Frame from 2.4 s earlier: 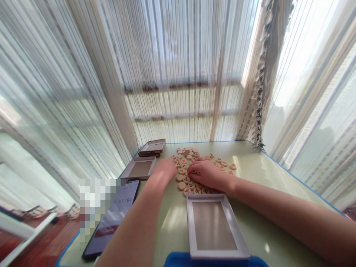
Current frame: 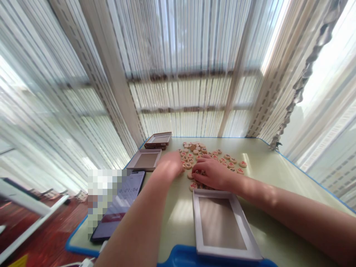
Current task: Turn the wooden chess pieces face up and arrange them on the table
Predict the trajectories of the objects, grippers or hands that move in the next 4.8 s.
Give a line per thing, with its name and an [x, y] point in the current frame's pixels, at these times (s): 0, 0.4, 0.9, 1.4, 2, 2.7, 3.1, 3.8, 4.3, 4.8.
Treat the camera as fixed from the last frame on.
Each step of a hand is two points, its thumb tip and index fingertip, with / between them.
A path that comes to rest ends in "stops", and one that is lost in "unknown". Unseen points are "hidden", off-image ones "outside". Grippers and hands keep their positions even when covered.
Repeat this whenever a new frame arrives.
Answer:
round wooden chess piece: hidden hidden hidden hidden hidden [200, 148] [198, 147] [195, 149] [196, 150] [194, 155]
left hand: [183, 172]/[180, 167] [176, 170]/[179, 168] [181, 165]/[183, 162] [179, 154]/[181, 153] [194, 152]/[195, 149] [193, 155]/[193, 157] [191, 156]/[196, 158] [186, 155]/[189, 152] stops
right hand: [193, 174]/[193, 177] [193, 175]/[190, 174] [193, 176]/[195, 175] [196, 162]/[196, 161] [199, 160]/[197, 159] [202, 146]/[201, 139] [200, 150]/[197, 149] [197, 150]/[193, 151] [198, 155]/[200, 155] [200, 148]/[196, 146]

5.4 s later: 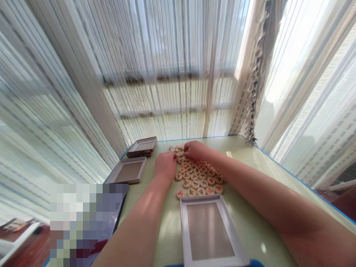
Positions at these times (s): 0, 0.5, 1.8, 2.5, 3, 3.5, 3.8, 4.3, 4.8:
round wooden chess piece: [185, 151] [185, 151] [188, 148] [190, 146] [193, 148] hidden hidden hidden hidden
left hand: [175, 158]/[176, 158] [173, 159]/[178, 160] [171, 160]/[176, 159] [172, 160]/[177, 159] [175, 161]/[181, 160] [170, 158]/[175, 156] [165, 159]/[169, 155] [167, 159]/[171, 156] [168, 159]/[172, 157]
right hand: [185, 154]/[185, 153] [186, 154]/[185, 153] [188, 149]/[188, 148] [190, 145]/[188, 145] [193, 147]/[192, 148] [192, 148]/[189, 146] [190, 148]/[186, 147] [183, 153]/[179, 152] [186, 150]/[183, 149]

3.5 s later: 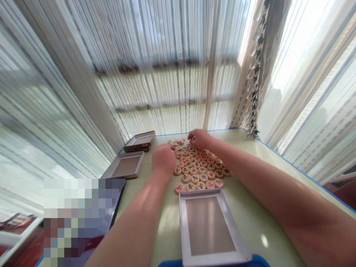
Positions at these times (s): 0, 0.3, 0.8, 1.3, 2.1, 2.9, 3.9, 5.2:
round wooden chess piece: hidden hidden [181, 146] [184, 144] [184, 141] [190, 140] hidden hidden
right hand: [192, 141]/[189, 140] [189, 142]/[186, 141] [182, 147]/[178, 146] [185, 144]/[182, 143] [183, 141]/[184, 139] [189, 141]/[188, 140] [180, 146]/[175, 146] [181, 149]/[175, 150]

